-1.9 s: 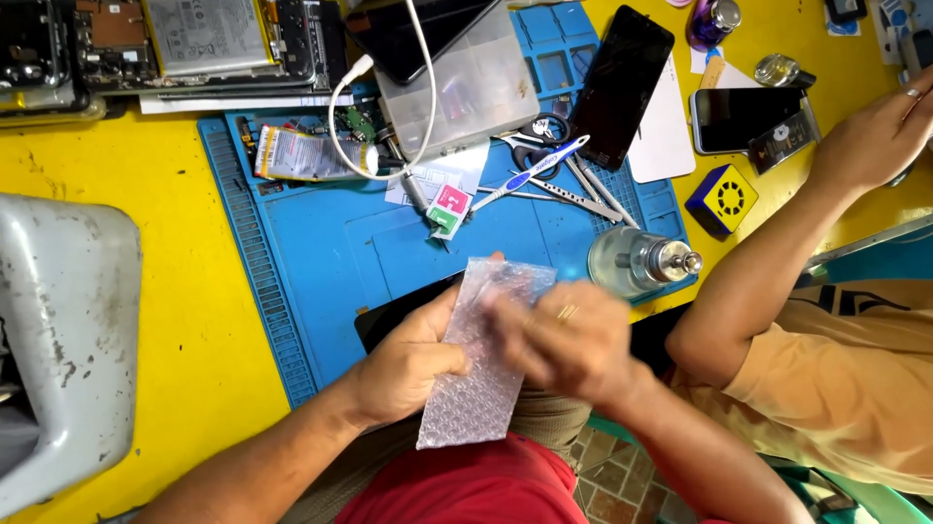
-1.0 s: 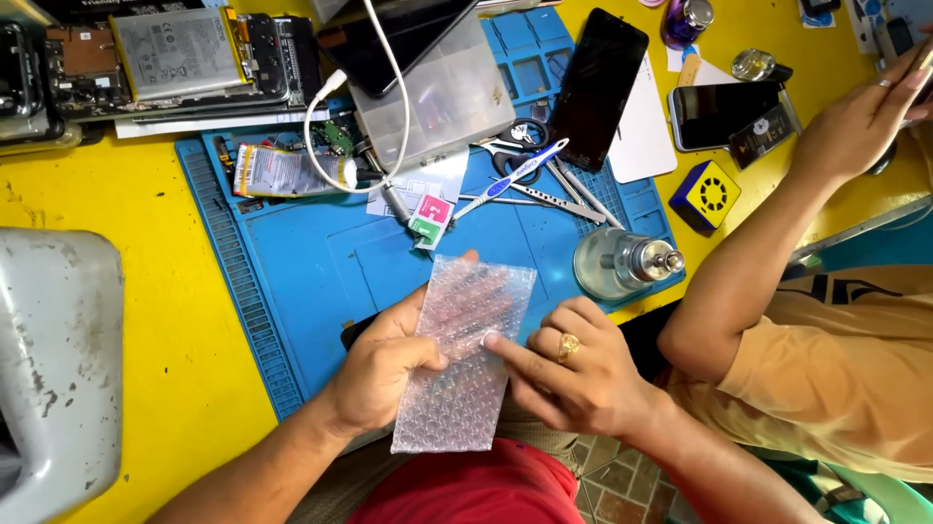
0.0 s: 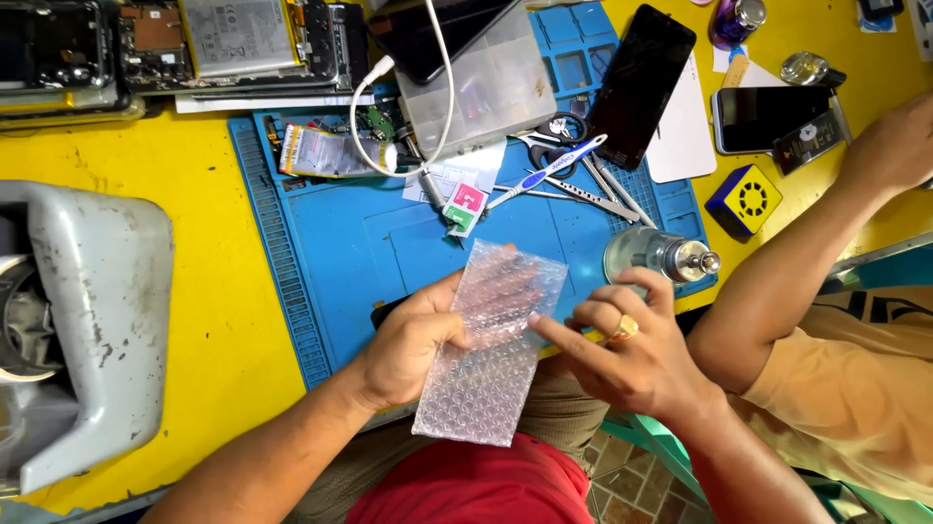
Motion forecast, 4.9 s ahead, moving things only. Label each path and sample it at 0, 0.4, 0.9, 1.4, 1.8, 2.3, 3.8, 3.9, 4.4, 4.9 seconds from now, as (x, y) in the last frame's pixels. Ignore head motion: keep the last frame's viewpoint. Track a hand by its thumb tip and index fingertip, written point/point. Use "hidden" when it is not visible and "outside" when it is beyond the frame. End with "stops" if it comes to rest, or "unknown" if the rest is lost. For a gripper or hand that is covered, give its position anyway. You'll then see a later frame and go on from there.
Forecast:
clear bubble wrap pouch: (488, 342) (488, 354) (413, 422) (340, 475) (245, 326) (277, 270) (295, 225) (285, 228) (196, 241) (310, 310)
glass dispenser bottle with metal pump: (655, 258) (655, 258) (655, 258) (655, 258) (655, 258) (655, 258) outside outside stops
left hand: (473, 339)/(516, 257) (496, 317)/(512, 260) (448, 362)/(498, 375) (330, 388)/(420, 348) (212, 257)/(316, 181) (257, 176)/(338, 152) (253, 198)/(229, 155) (254, 219)/(221, 158) (122, 196)/(124, 151) (331, 266)/(328, 209)
right hand: (553, 342)/(532, 320) (577, 328)/(569, 335) (500, 371)/(498, 374) (730, 341)/(743, 341) (568, 306)/(564, 297) (576, 241)/(571, 227) outside outside (660, 19)/(656, 58) (531, 40)/(531, 61)

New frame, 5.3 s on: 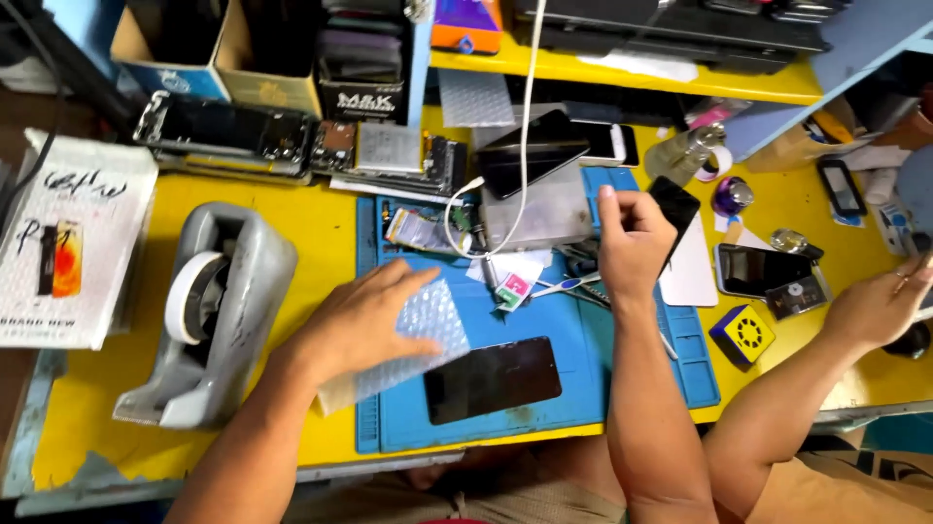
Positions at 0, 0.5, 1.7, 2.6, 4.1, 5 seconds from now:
clear bubble wrap pouch: (401, 342) (383, 373) (421, 266) (446, 252) (436, 250) (430, 252)
left hand: (436, 349)/(435, 276) (412, 384)/(426, 296) (435, 272)/(428, 214) (453, 285)/(445, 200) (429, 285)/(433, 205) (415, 278)/(420, 210)
right hand: (606, 184)/(602, 196) (579, 196)/(575, 213) (487, 296)/(475, 282) (492, 277)/(495, 273) (482, 281)/(479, 277) (473, 295)/(468, 269)

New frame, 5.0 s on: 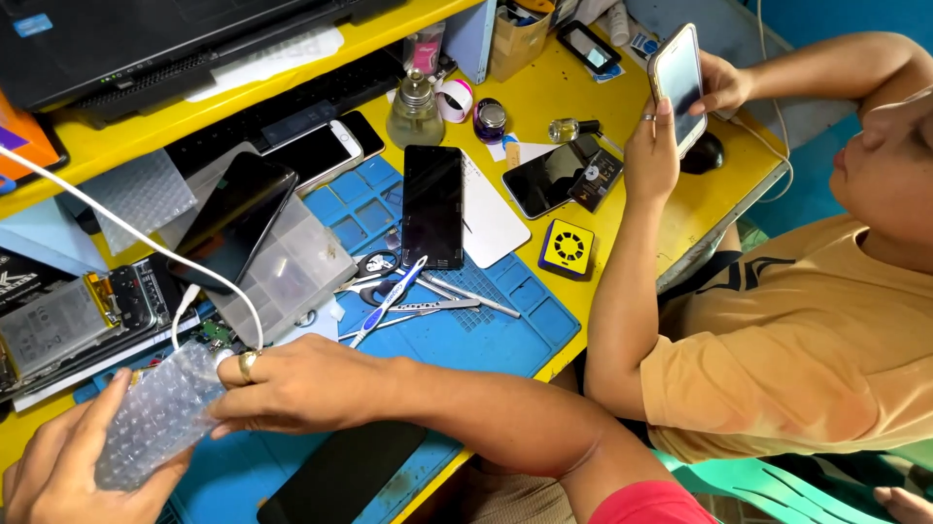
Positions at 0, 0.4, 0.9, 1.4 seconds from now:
clear bubble wrap pouch: (157, 416) (163, 422) (177, 429) (195, 439)
left hand: (186, 437)/(124, 373) (180, 441)/(133, 380) (205, 457)/(166, 376) (231, 457)/(179, 378)
right hand: (227, 435)/(210, 407) (229, 436)/(212, 419) (227, 453)/(240, 435) (221, 466)/(250, 443)

